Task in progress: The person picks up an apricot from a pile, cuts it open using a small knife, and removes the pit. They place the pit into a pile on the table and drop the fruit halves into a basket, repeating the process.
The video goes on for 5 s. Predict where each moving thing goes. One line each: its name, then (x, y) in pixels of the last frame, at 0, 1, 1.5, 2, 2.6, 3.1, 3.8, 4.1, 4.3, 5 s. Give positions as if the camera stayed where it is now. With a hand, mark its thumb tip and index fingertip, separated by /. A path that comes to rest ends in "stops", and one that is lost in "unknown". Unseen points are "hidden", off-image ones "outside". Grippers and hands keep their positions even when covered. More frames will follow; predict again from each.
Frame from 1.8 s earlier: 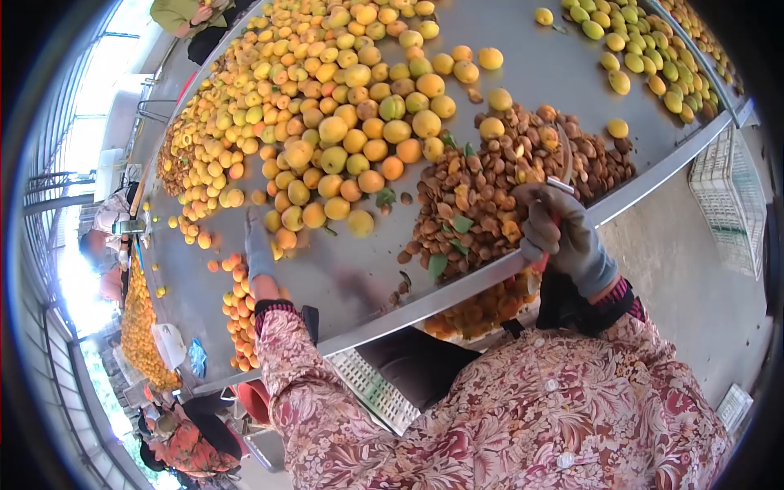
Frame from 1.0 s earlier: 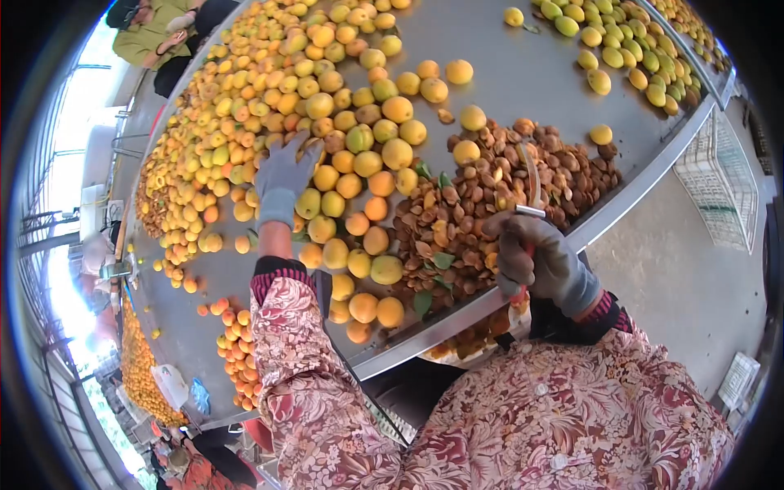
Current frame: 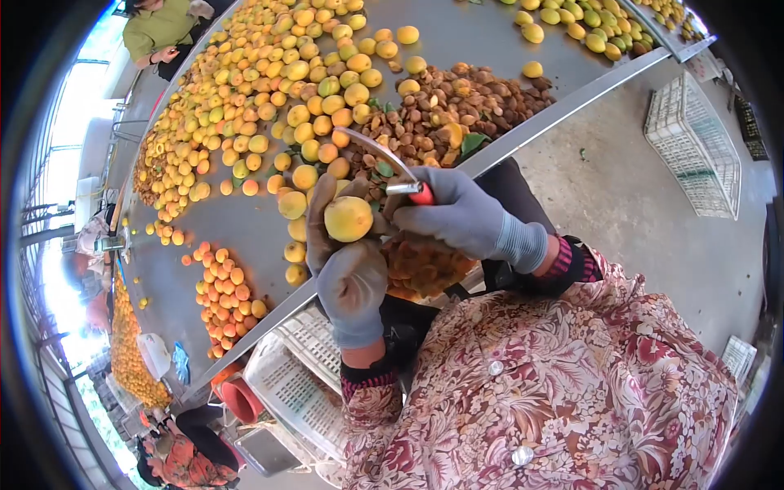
small curved knife with red handle: (408, 186) (459, 252) (460, 256) (439, 244) (446, 227) (442, 221) (453, 212) stops
yellow apricot: (348, 218) (379, 256) (394, 252) (405, 232) (416, 214) (437, 206) (450, 199) (444, 191) (444, 190) (462, 191)
left hand: (356, 244)/(327, 181) (383, 253)/(343, 207) (398, 249)/(354, 216) (383, 240)/(379, 199) (392, 215)/(372, 180) (411, 216)/(414, 188) (406, 204)/(421, 180) (394, 191)/(444, 181) (393, 195)/(429, 176) (409, 188)/(451, 177)
right hand: (397, 212)/(390, 206) (458, 275)/(466, 256) (463, 276)/(478, 258) (443, 262)/(456, 247) (446, 251)/(470, 249) (442, 237)/(460, 231) (448, 230)/(461, 229) (449, 230)/(462, 229) (449, 228)/(463, 228) (452, 227)/(463, 217)

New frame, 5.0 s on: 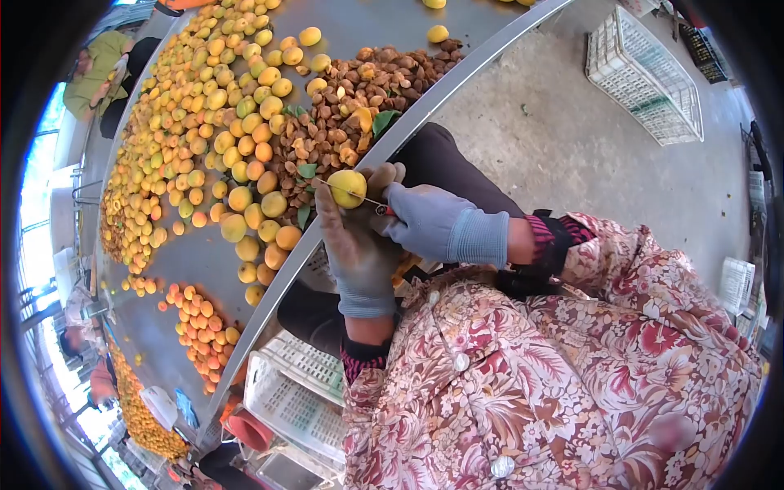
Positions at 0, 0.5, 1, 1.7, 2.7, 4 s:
small curved knife with red handle: (381, 208) (393, 146) (352, 164) (316, 143) (307, 151) (317, 132)
yellow apricot: (347, 189) (330, 204) (356, 213) hidden hidden hidden
left hand: (318, 195)/(365, 171) (317, 210)/(311, 180) (374, 208)/(333, 191) (318, 176)/(290, 175) (314, 170)/(312, 164) (306, 161)/(306, 160)
right hand: (382, 225)/(396, 210) (372, 173)/(387, 195) (329, 176)/(343, 200) (296, 151)/(316, 173) (297, 167)/(321, 171) (301, 145)/(319, 155)

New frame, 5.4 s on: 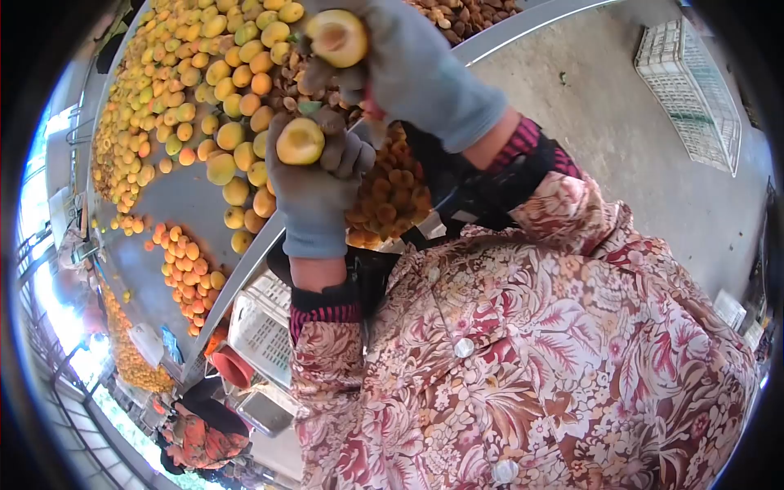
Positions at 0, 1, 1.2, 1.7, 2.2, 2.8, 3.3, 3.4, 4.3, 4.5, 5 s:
small curved knife with red handle: (371, 98) (376, 72) outside (420, 13) (440, 5) outside outside outside outside outside outside
yellow apricot: (336, 38) (302, 196) (325, 193) (347, 196) (351, 180) (349, 120) (352, 130) (353, 128) (328, 124) (341, 149) (345, 174)
brown apricot pit: (333, 37) (303, 196) (324, 193) (349, 193) (351, 180) (355, 117) (359, 131) (362, 125) (329, 127) (344, 155) hidden
left hand: (280, 115)/(324, 126) (337, 196)/(283, 157) (361, 214)/(303, 149) (374, 214)/(335, 150) (382, 198)/(338, 134) (371, 124)/(342, 85) (387, 136)/(352, 95) (389, 130)/(346, 90) (350, 149)/(338, 92) (351, 169)/(351, 126) (378, 193)/(361, 154)
right hand: (318, 34)/(313, 20) (346, 136)/(319, 116) (345, 50)/(289, 23) (315, 49)/(282, 33) (365, 17)/(336, 8) outside outside outside outside outside (302, 34)/(275, 23)

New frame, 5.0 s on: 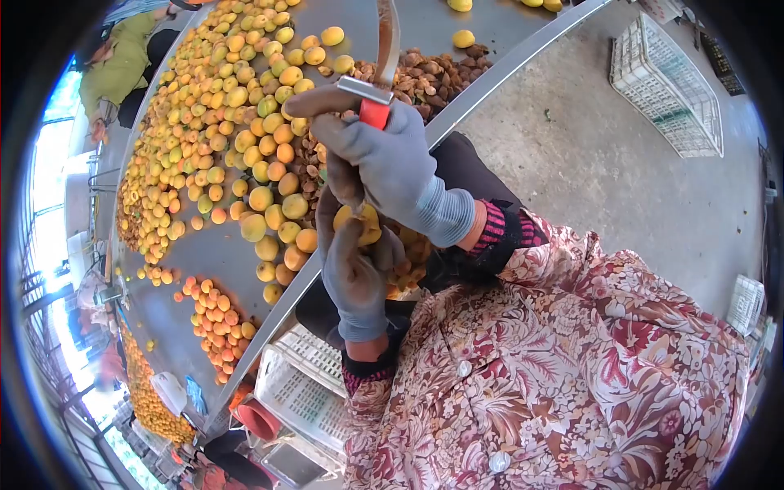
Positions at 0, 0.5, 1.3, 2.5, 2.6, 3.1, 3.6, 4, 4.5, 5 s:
small curved knife with red handle: (372, 94) (379, 109) (413, 97) (391, 116) (412, 104) (419, 110) (408, 115) (439, 70) (361, 159) (407, 215)
yellow apricot: (358, 223) (367, 220) (358, 185) (373, 258) (368, 261) hidden hidden hidden hidden hidden
orange apricot: (306, 240) (306, 240) (306, 240) (306, 240) (306, 240) (306, 240) (302, 226) (312, 211) (317, 233) (312, 246)
left hand: (383, 236)/(368, 208) (357, 196)/(356, 188) (326, 169)/(341, 155) (375, 255)/(370, 242) (365, 255)/(359, 246) (294, 246)/(278, 247) (310, 228)/(287, 230) (312, 225)/(295, 195) (335, 255)/(292, 207) (329, 264)/(284, 220)
right hand: (321, 127)/(303, 118) (334, 139)/(324, 133) (375, 97)/(370, 96) (374, 144)/(375, 141) (395, 125)/(387, 125) (405, 131)/(393, 137) (395, 137)/(389, 143) (417, 95)/(409, 104) (353, 188)/(360, 198) (402, 251)/(396, 237)

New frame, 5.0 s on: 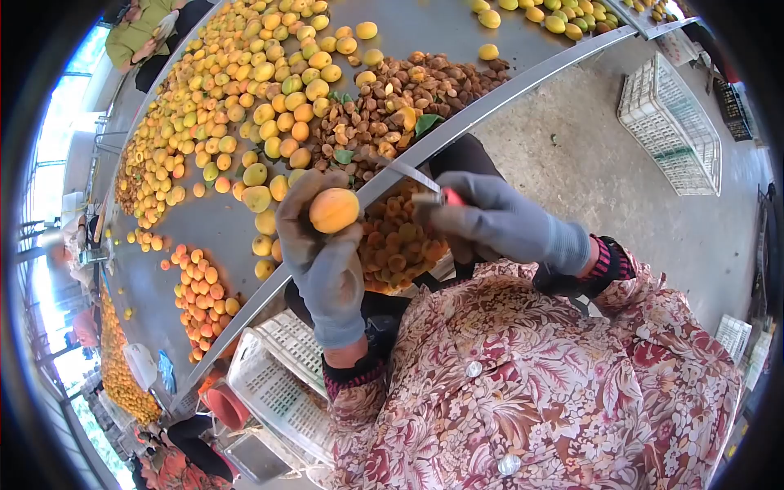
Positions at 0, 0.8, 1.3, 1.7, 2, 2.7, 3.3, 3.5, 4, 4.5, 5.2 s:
small curved knife with red handle: (437, 194) (426, 161) (450, 232) (447, 242) (450, 244) (460, 236) (444, 247) (430, 250) (363, 237) (377, 224) (369, 243)
orange apricot: (334, 209) (378, 211) (360, 227) (357, 229) (360, 229) (390, 238) (377, 245) (370, 239) (317, 230) (327, 217) (326, 234)
left hand: (351, 229)/(312, 177) (411, 228)/(377, 185) (376, 243)/(356, 192) (381, 244)/(339, 198) (380, 246)/(328, 198) (397, 249)/(381, 215) (387, 260)/(370, 225) (379, 252)/(369, 225) (305, 238)/(324, 207) (302, 233)/(321, 203) (318, 241)/(333, 212)
right hand: (430, 226)/(420, 216) (415, 174)/(406, 190) (455, 250)/(468, 230) (471, 262)/(477, 243) (475, 258)/(480, 240) (472, 255)/(487, 235) (451, 274)/(475, 264) (431, 273)/(452, 270) (366, 260)/(392, 255) (366, 246)/(380, 248) (352, 269)/(369, 280)

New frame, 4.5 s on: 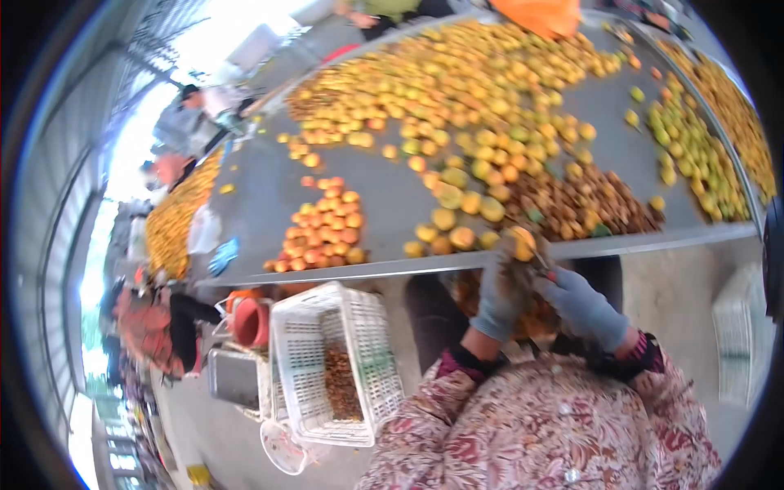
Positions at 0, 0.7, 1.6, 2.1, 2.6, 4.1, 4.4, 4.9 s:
small curved knife with red handle: (548, 272) (555, 276) (569, 270) (559, 278) (562, 284) stops
orange apricot: (522, 244) (524, 254) (539, 248) (550, 254) (545, 247) (550, 242) (557, 250) (561, 249)
left hand: (502, 242)/(526, 232) (526, 253)/(539, 243) (525, 242)/(544, 238) (548, 262)/(558, 239) (525, 249)/(559, 235) (545, 244)/(562, 240) (564, 264)/(568, 249) (560, 255)/(571, 248)
right hand: (534, 281)/(536, 290) (534, 286)/(534, 302) (562, 286)/(568, 303) (559, 295)/(569, 295) (563, 305)/(575, 299) (563, 301)/(576, 296) (564, 295)/(576, 290) (559, 292)/(570, 288)

